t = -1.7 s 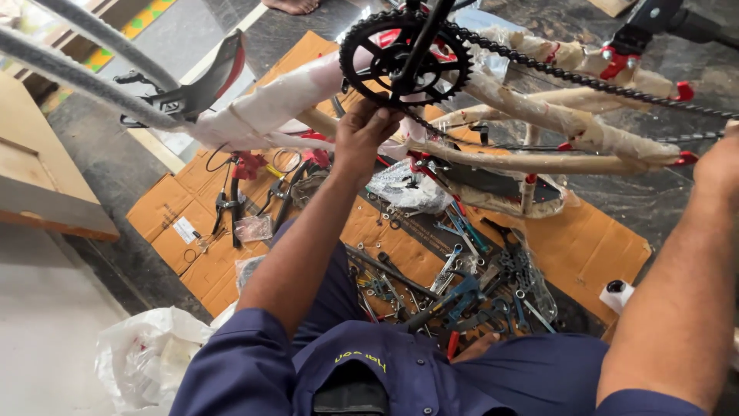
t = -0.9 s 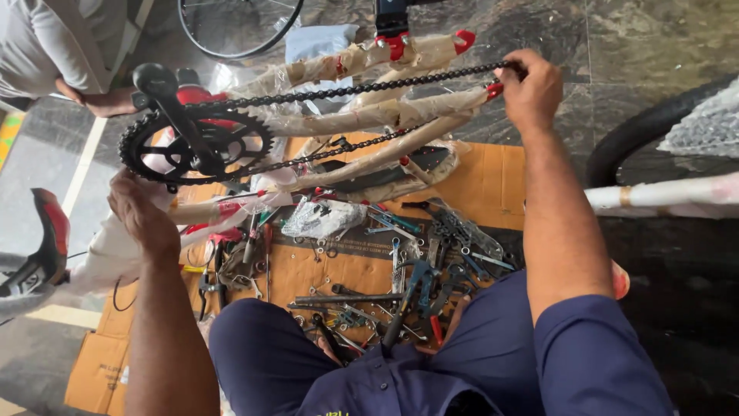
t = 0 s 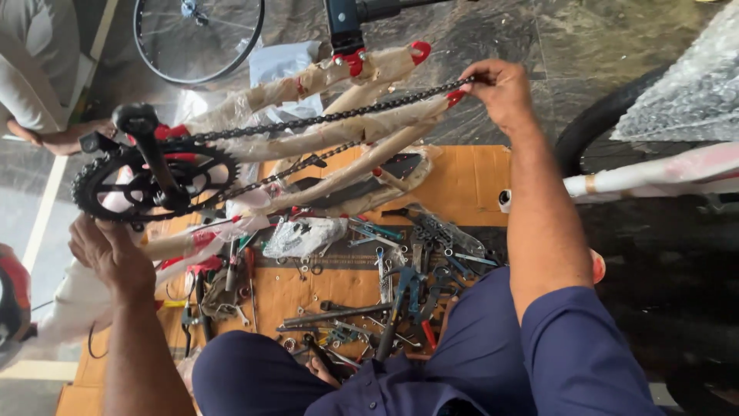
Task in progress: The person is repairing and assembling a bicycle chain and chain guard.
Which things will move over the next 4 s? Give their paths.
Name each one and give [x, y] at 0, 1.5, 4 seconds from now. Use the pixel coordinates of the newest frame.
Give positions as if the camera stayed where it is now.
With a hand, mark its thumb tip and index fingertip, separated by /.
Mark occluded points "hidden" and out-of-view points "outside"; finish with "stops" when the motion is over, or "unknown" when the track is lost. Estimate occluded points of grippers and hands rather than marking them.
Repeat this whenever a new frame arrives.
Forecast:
black bicycle chain: [300, 122] [387, 57] hidden
black crank and chainring: [157, 183] [228, 105] hidden
left hand: [106, 217]/[105, 203] [185, 112]/[86, 60] [267, 371]/[252, 367]
right hand: [464, 88]/[464, 77] [474, 68]/[476, 62] [453, 183]/[448, 164]

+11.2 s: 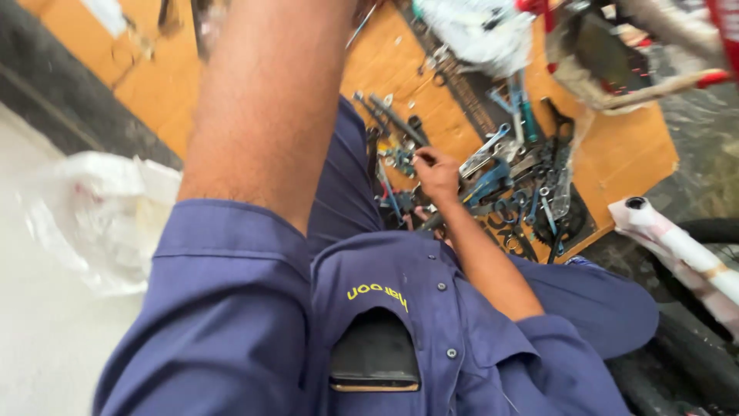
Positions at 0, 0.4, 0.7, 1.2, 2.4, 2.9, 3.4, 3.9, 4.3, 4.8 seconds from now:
small silver screw: hidden [487, 143] [502, 153] [501, 159] [542, 157] hidden hidden hidden outside hidden
right hand: [416, 158]/[417, 153] [492, 149]/[496, 140] [500, 153]/[497, 144] [496, 152]/[492, 144] [534, 157]/[540, 144] outside outside outside outside unknown

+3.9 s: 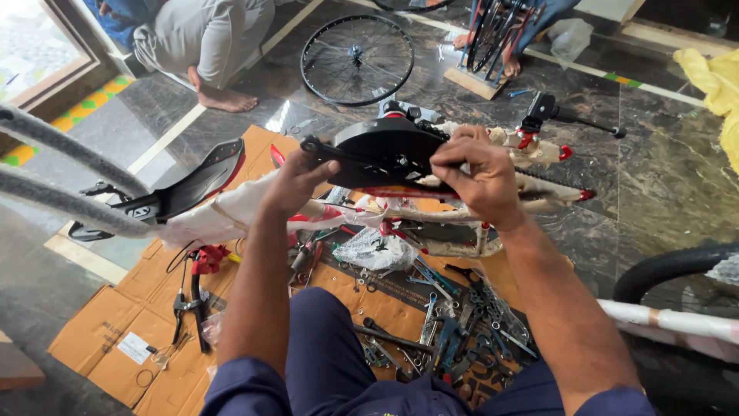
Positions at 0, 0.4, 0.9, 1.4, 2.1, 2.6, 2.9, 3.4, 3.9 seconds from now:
black and red chain guard: [395, 159] [413, 161] [423, 161] [418, 161] [410, 164] [416, 162] [415, 163] [414, 160] [412, 166]
small silver screw: hidden [458, 159] [436, 104] [427, 106] [419, 106] [415, 101] [412, 98] [423, 102] hidden
left hand: [335, 165]/[337, 146] [365, 138]/[366, 112] [380, 136]/[376, 111] [380, 138]/[375, 110] [372, 141]/[373, 113] [365, 139]/[368, 109] [368, 138]/[370, 110] [369, 140]/[370, 114] [366, 147]/[366, 124]
right hand: [436, 167]/[438, 161] [460, 164]/[460, 160] [442, 106]/[440, 99] [432, 101]/[428, 95] [423, 102]/[422, 100] [423, 101]/[428, 95] [416, 101]/[435, 99] [418, 91]/[435, 91] [413, 100]/[433, 100]

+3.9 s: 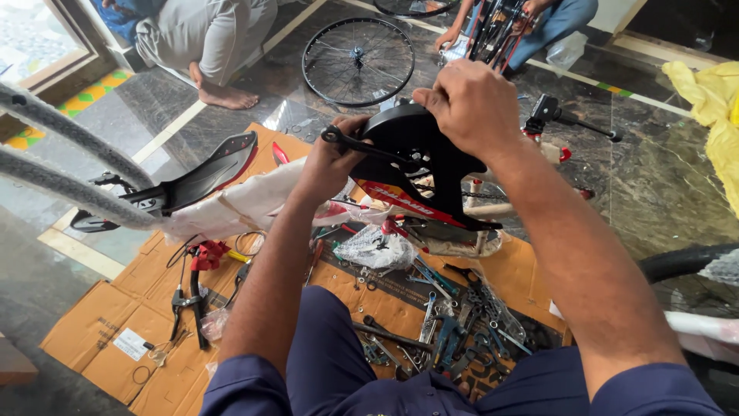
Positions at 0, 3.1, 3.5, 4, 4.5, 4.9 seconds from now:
long dark metal rod: [393, 337] [393, 337] [361, 345] [353, 328] stops
left hand: [368, 145]/[368, 121] [324, 269]/[316, 267] [247, 327]/[230, 319] [227, 335]/[210, 331] [234, 333]/[221, 328] [230, 336]/[217, 332]

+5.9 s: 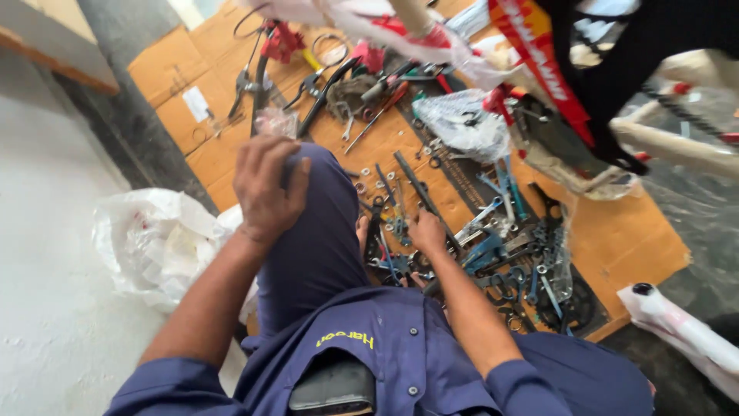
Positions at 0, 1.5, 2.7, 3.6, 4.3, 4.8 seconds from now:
black and red chain guard: [606, 69] [606, 69] [601, 126] [650, 124] [646, 130] [628, 133]
small silver screw: hidden [476, 256] [474, 123] [524, 126] stops
left hand: [308, 158]/[297, 146] [470, 258]/[477, 247] [450, 131]/[460, 125] [508, 127]/[525, 122] [508, 130]/[535, 130] [506, 128]/[530, 122]
right hand: [412, 216]/[414, 213] [482, 264]/[484, 254] [508, 102]/[631, 31] [519, 96]/[619, 11] [531, 104]/[639, 21] [532, 105]/[620, 31]

